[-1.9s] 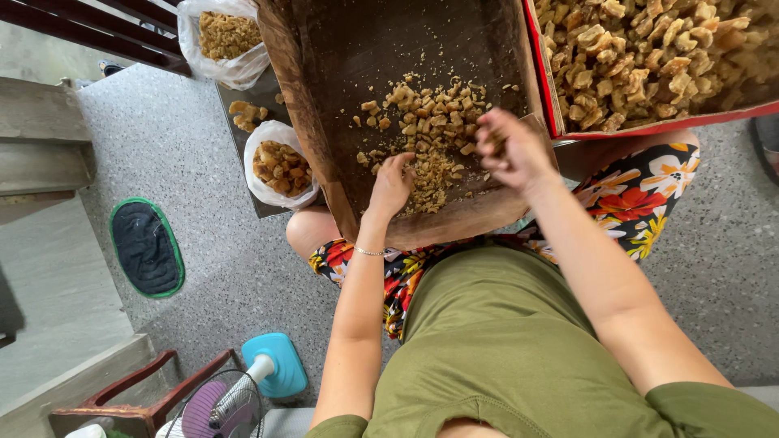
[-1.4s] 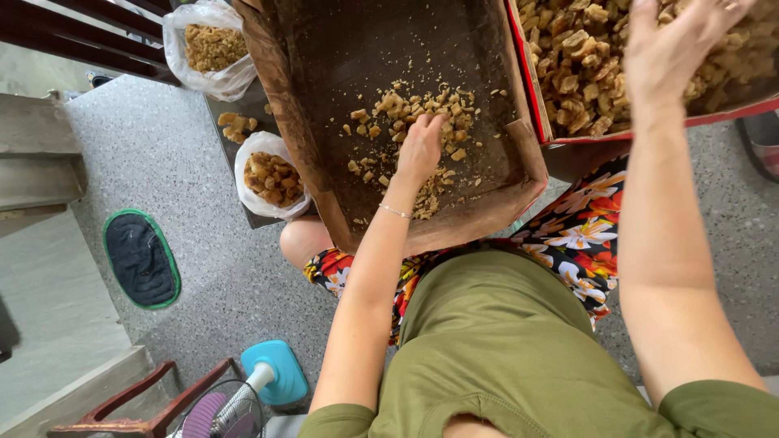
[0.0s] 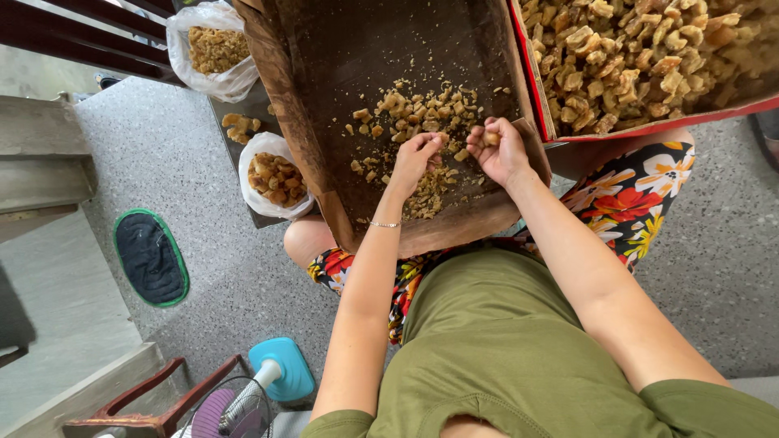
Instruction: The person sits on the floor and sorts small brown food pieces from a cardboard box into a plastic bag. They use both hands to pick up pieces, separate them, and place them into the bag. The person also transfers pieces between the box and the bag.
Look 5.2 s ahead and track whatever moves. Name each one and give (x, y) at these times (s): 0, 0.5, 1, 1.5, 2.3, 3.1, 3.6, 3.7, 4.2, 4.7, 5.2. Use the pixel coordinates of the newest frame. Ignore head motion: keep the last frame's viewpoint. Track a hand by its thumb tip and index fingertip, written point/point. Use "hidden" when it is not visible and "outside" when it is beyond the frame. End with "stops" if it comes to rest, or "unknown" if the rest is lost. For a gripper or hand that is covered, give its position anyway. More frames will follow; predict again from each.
handful of brown food chunks: (489, 139) (484, 151) (478, 146) (484, 144) (474, 143) (474, 150) (473, 149) (472, 148) (474, 150) (472, 150) (465, 165)
left hand: (438, 138)/(444, 136) (426, 123)/(427, 110) (456, 136)/(455, 127) (451, 116)/(452, 106) (447, 116)/(456, 107) (372, 124)/(380, 121) (389, 115)/(378, 106) (399, 116)/(386, 106) (399, 129)/(405, 127) (422, 155)/(424, 144) (459, 142)/(457, 142)
right hand: (488, 123)/(484, 123) (487, 125)/(477, 137) (490, 119)/(475, 124) (493, 121)/(479, 127) (487, 121)/(470, 128) (482, 124)/(465, 132) (482, 124)/(466, 131) (482, 124)/(466, 131) (487, 120)/(463, 129) (486, 117)/(463, 136) (470, 128)/(462, 160)

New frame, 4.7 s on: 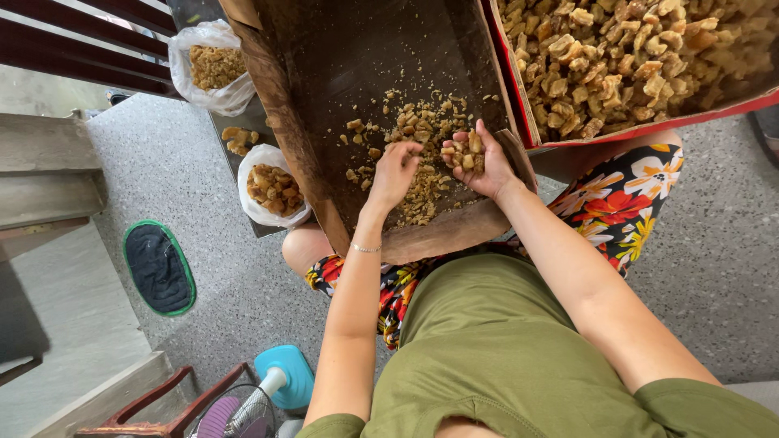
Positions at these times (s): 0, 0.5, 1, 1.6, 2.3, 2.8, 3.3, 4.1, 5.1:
handful of brown food chunks: (469, 152) (462, 168) (470, 147) hidden hidden hidden hidden hidden hidden
left hand: (418, 158)/(420, 148) (455, 145)/(453, 144) (384, 169)/(381, 172) (412, 145)/(399, 123) (420, 145)/(417, 125) (407, 142)/(410, 130) (418, 148)/(416, 130) (418, 128)/(420, 118) (412, 130)/(414, 117)
right hand: (482, 120)/(459, 139) (466, 131)/(458, 162) (490, 102)/(472, 134) (553, 56)/(563, 45) (461, 149)/(456, 145) (464, 146)/(459, 144) (467, 143)/(461, 141) (485, 131)/(471, 140) (478, 132)/(467, 142)

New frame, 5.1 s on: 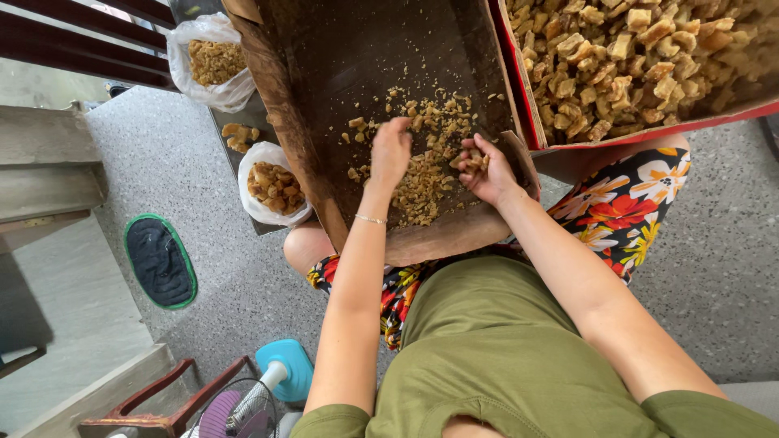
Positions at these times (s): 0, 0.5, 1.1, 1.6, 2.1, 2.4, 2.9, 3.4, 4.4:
handful of brown food chunks: (473, 161) (471, 158) (478, 159) (476, 155) (480, 156) (472, 155) (481, 135) hidden hidden
left hand: (412, 133)/(413, 119) (407, 129)/(405, 113) (386, 141)/(392, 129) (397, 150)/(399, 142) (430, 155)/(423, 145) (435, 159)/(442, 150) (380, 175)/(377, 159) (445, 182)/(433, 149) (417, 143)/(420, 136)
right hand: (479, 134)/(467, 144) (483, 129)/(462, 133) (492, 124)/(476, 145) (488, 127)/(470, 132) (490, 128)/(474, 135) (490, 130)/(463, 133) (483, 105)/(479, 112) outside (475, 175)/(492, 136)

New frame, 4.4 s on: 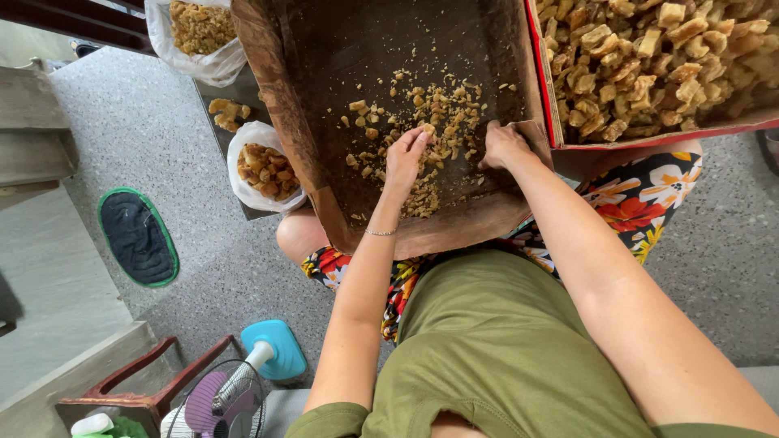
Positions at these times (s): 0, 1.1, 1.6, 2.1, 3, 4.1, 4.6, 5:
left hand: (423, 134)/(425, 125) (377, 137)/(374, 124) (430, 40)/(433, 19) (410, 97)/(415, 91) (378, 116)/(378, 102) (411, 220)/(390, 212) (385, 219)/(369, 211) (398, 178)/(388, 177)
right hand: (479, 168)/(498, 129) (478, 165)/(504, 123) (473, 162)/(499, 124) (476, 163)/(499, 125) (476, 159)/(504, 123) (472, 204)/(497, 189) (451, 212)/(466, 202) (450, 144)/(455, 144)

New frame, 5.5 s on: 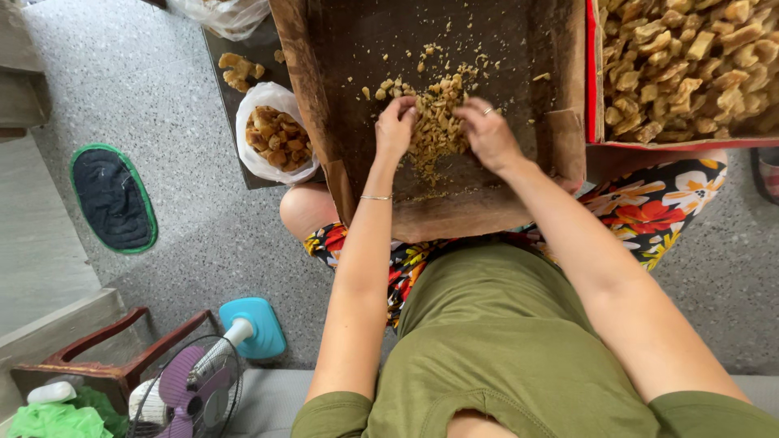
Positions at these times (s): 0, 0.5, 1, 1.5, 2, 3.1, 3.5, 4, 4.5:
pile of small brown food bits: (436, 118) (441, 112) (441, 112) (441, 112) (441, 112) (442, 102) (443, 107) (433, 108) (446, 104)
left hand: (414, 107)/(414, 95) (416, 152)/(413, 147) (391, 96)/(364, 77) (393, 69)/(376, 45) (430, 160)/(429, 162) (437, 145)/(428, 102) (390, 121)/(405, 94) (380, 114)/(369, 95) (382, 113)/(370, 93)
right hand: (462, 124)/(453, 112) (506, 106)/(510, 57) (482, 86)/(498, 55) (474, 35)/(484, 4) (484, 156)/(488, 154) (454, 142)/(447, 102) (482, 107)/(472, 84) (451, 94)/(455, 80) outside

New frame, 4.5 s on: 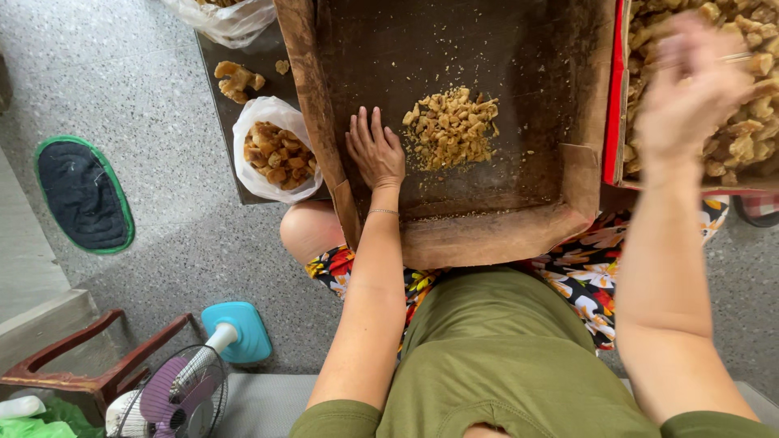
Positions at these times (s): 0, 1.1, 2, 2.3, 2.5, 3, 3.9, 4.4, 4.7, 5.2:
white plastic bag of fine brown crumbs: (224, 15) (224, 15) (224, 15) (224, 15) (224, 15) (224, 15) (224, 15) (224, 15) (224, 15) outside
pile of small brown food bits: (450, 128) (450, 128) (450, 128) (450, 128) (453, 116) (454, 122) (437, 135) (428, 122) stops
left hand: (386, 130)/(374, 108) (390, 130)/(378, 108) (389, 131)/(379, 110) (389, 130)/(379, 109) (390, 129)/(380, 109) (391, 129)/(380, 109) (393, 121)/(386, 102) (347, 65)/(343, 59) (202, 25)/outside (217, 26)/outside
right hand: (671, 22)/(668, 14) (471, 122)/(466, 117) (771, 55)/(761, 46) (475, 149)/(490, 109) (446, 148)/(442, 120) (534, 76)/(544, 50) (425, 99)/(418, 86) (382, 46)/(369, 27) outside outside

